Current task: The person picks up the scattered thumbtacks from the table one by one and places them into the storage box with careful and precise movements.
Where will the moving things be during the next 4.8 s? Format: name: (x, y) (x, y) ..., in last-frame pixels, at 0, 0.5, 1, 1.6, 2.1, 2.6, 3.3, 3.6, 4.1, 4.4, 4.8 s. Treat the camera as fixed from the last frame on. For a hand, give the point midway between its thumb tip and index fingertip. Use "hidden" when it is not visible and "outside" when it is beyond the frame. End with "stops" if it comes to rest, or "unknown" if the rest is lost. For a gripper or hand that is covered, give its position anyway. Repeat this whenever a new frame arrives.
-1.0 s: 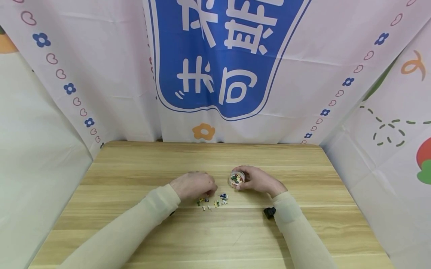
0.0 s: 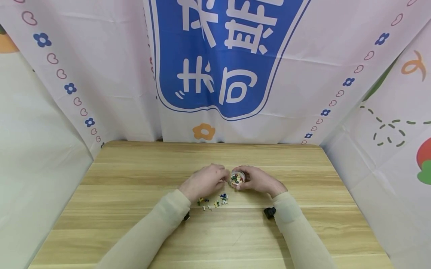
blue thumbtack: (207, 200) (207, 200) (207, 200) (207, 200) (207, 200) (207, 200) (207, 200) (210, 197) (220, 186) (224, 182) (229, 177)
left hand: (221, 182) (227, 178) (229, 178) (224, 182) (211, 192) (200, 196) (200, 200) (204, 197) (213, 186) (219, 183) (224, 178)

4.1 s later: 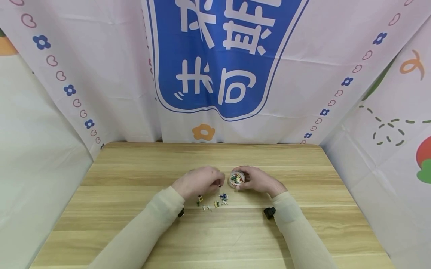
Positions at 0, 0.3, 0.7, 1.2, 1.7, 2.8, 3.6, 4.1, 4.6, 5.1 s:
blue thumbtack: (220, 186) (224, 182) (229, 177) (233, 176) hidden hidden hidden hidden hidden hidden
left hand: (213, 187) (218, 183) (224, 178) (228, 178) (229, 178) (207, 186) (193, 194) (193, 196) (193, 196) (199, 193)

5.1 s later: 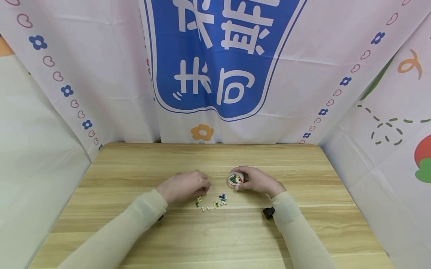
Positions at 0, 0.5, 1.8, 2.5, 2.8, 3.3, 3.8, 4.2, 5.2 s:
red thumbtack: (203, 191) (215, 183) (231, 177) hidden hidden hidden hidden hidden hidden
left hand: (198, 193) (212, 186) (226, 180) (218, 182) (211, 186) (197, 192) (194, 198) (194, 197) (207, 187)

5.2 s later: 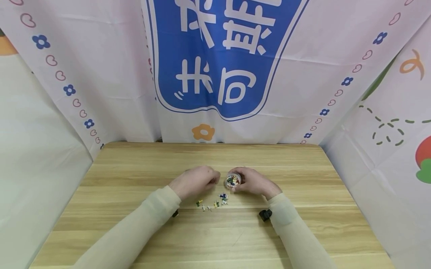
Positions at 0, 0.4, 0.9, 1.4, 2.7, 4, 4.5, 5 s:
left hand: (208, 186) (217, 181) (223, 178) (225, 177) (213, 190) (214, 197) stops

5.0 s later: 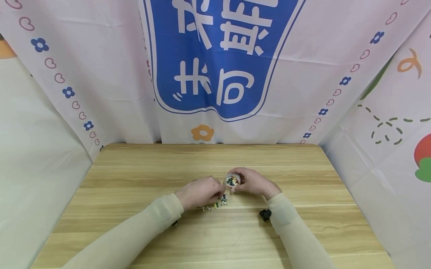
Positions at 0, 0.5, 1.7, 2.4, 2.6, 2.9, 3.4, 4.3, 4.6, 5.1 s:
blue thumbtack: (220, 197) (225, 186) hidden hidden hidden hidden hidden hidden hidden hidden
blue thumbtack: (224, 197) (224, 197) (224, 197) (224, 197) (224, 196) (223, 196) (220, 195) (225, 180) hidden hidden
left hand: (213, 197) (219, 188) (219, 189) (219, 197) (219, 197) (218, 197) (215, 196) (220, 183) (223, 181) (223, 181)

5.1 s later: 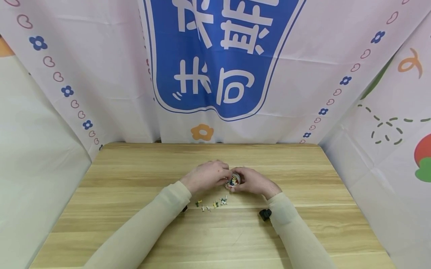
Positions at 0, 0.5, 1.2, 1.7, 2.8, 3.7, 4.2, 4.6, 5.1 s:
yellow thumbtack: (215, 205) (215, 205) (215, 205) hidden hidden (219, 193) hidden hidden hidden
left hand: (223, 181) (219, 186) (212, 200) (209, 207) (209, 208) (216, 194) (220, 185) (224, 182) (221, 184)

